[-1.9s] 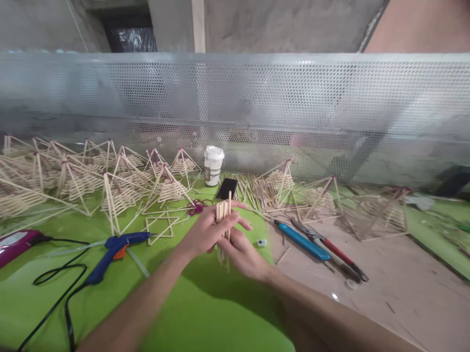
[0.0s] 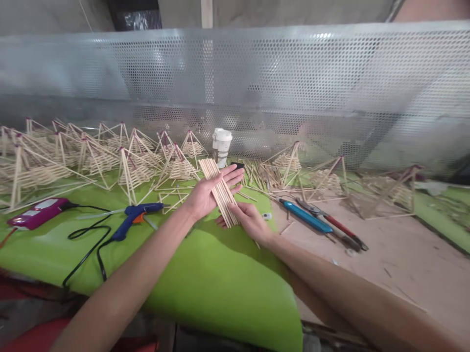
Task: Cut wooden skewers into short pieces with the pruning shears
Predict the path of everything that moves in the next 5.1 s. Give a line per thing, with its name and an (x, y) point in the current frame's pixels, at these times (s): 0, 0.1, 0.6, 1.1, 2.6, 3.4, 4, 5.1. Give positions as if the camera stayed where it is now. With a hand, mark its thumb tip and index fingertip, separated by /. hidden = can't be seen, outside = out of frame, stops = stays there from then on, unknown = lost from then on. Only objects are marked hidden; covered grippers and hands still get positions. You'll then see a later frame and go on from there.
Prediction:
bundle of wooden skewers: (220, 192) (219, 192) (221, 199) (230, 197) (228, 199) (223, 198) (223, 198) (217, 203)
left hand: (226, 174)/(238, 165) (224, 173)/(237, 166) (230, 180)/(243, 174) (242, 195)/(252, 190) (242, 193)/(252, 184) (237, 187)/(245, 177) (230, 181)/(244, 172) (216, 169)/(211, 156)
right hand: (228, 204)/(222, 216) (229, 203)/(223, 215) (263, 190)/(250, 202) (234, 199)/(235, 212) (228, 206)/(237, 218) (257, 188)/(254, 192) (229, 210)/(238, 219) (245, 196)/(245, 207)

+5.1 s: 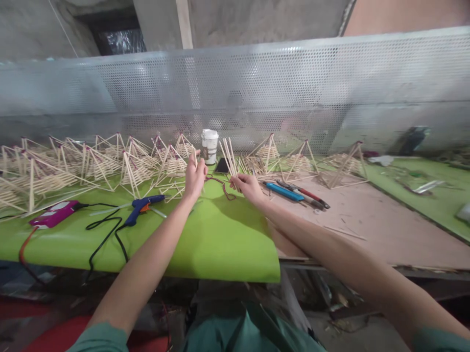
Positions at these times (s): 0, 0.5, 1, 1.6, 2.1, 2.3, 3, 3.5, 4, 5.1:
single wooden skewer: hidden hidden hidden hidden hidden hidden hidden hidden (225, 171) (191, 201)
clear plastic triangle ruler: hidden hidden hidden hidden (190, 210) (190, 210) (202, 209) (201, 212) hidden (197, 219)
left hand: (206, 159)/(202, 150) (225, 176)/(223, 163) (222, 165)/(228, 166) (219, 162)/(225, 164) (204, 163)/(203, 164) (202, 178)/(199, 180) (198, 215)/(203, 213) (194, 218)/(197, 213) (194, 217)/(197, 210) (191, 241)/(192, 231)
right hand: (231, 177)/(233, 187) (234, 173)/(235, 184) (219, 190)/(220, 200) (220, 188)/(225, 200) (235, 178)/(238, 187) (236, 178)/(241, 187) (235, 186)/(238, 190) (237, 184)/(236, 185) (233, 177)/(237, 187) (213, 213)/(216, 213)

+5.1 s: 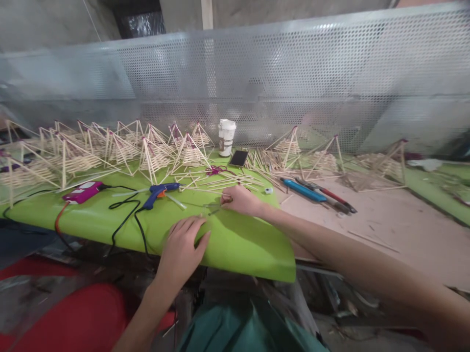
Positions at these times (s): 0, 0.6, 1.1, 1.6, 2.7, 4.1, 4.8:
single wooden skewer: (206, 192) (205, 195) (207, 194) (208, 193) (224, 195) (223, 198) (223, 201)
clear plastic triangle ruler: (211, 210) (213, 213) (213, 214) (216, 213) (226, 206) (220, 208) (220, 208)
left hand: (205, 231)/(206, 222) (209, 244)/(211, 233) (209, 241)/(213, 231) (210, 224)/(211, 214) (215, 201)/(216, 203) (205, 198)/(207, 201) (204, 198)/(204, 205)
right hand: (227, 206)/(231, 206) (223, 214)/(230, 210) (223, 218)/(229, 209) (224, 218)/(229, 210) (246, 196)/(247, 204) (242, 199)/(247, 208) (241, 202)/(245, 212)

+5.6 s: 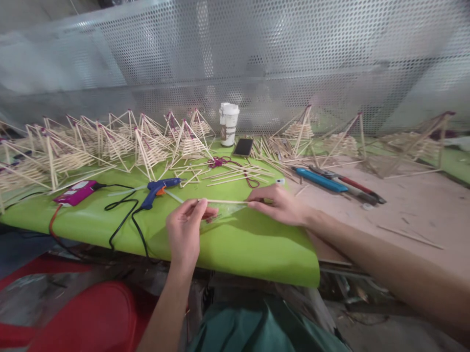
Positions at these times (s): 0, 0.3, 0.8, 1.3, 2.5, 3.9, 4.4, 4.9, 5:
single wooden skewer: (231, 202) (237, 197) (246, 197) (242, 200) (245, 197) hidden hidden (261, 204) (261, 202)
clear plastic triangle ruler: (227, 209) (227, 209) (234, 203) (235, 208) (238, 203) hidden (241, 202) stops
blue utility knife: (320, 179) (320, 179) (320, 179) (320, 179) (320, 179) (320, 179) (320, 179) (312, 176) (311, 173)
left hand: (207, 197)/(209, 205) (224, 192)/(225, 196) (224, 214)/(229, 204) (230, 216)/(233, 207) (233, 209)/(237, 196) unknown
right hand: (247, 203)/(248, 208) (241, 200)/(253, 210) (248, 195)/(249, 200) (248, 198)/(251, 204) (251, 196)/(251, 203) (229, 194)/(236, 199) (340, 203)/(357, 216) (313, 175)/(310, 171) (315, 171)/(310, 169)

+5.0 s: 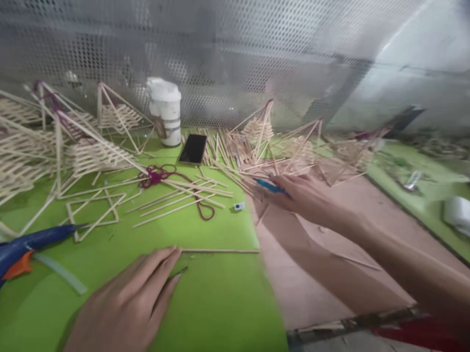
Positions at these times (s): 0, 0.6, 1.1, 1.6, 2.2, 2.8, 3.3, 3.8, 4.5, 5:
blue utility knife: (272, 187) (213, 217) (203, 217) (204, 191) (218, 222) (199, 217) (202, 220) (198, 221) stops
right hand: (277, 190)/(271, 184) (212, 210)/(204, 218) (203, 205)/(193, 220) (197, 205)/(199, 195) (204, 231)/(211, 222) (189, 227)/(197, 215) (193, 231)/(199, 221) (185, 226)/(195, 223) (183, 227)/(208, 212) (191, 229)/(218, 210)

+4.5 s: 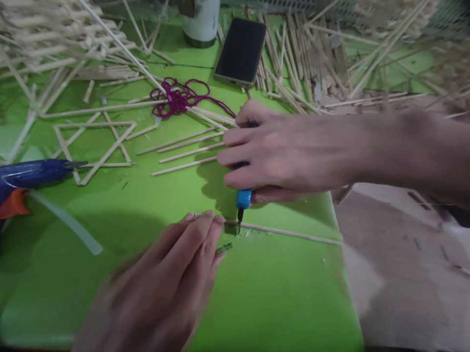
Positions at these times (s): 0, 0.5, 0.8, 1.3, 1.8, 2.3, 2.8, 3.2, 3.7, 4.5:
clear plastic triangle ruler: (231, 236) (231, 236) (231, 236) (231, 236) (231, 236) (228, 238) (256, 245) (258, 245) (259, 249) (259, 249)
blue utility knife: (245, 186) (246, 185) (249, 180) (261, 154) (297, 205) (344, 273) (352, 281) (355, 284) (355, 289) (357, 291)
left hand: (214, 261)/(226, 223) (215, 257)/(223, 222) (213, 256)/(223, 222) (214, 259)/(223, 221) (214, 264)/(226, 229) (203, 295)/(218, 264) (252, 309)/(260, 272) (261, 315)/(262, 271) (267, 319)/(264, 277) (265, 318)/(265, 277)
right hand: (232, 192)/(267, 172) (243, 196)/(283, 170) (240, 173)/(283, 163) (260, 181)/(259, 151) unknown

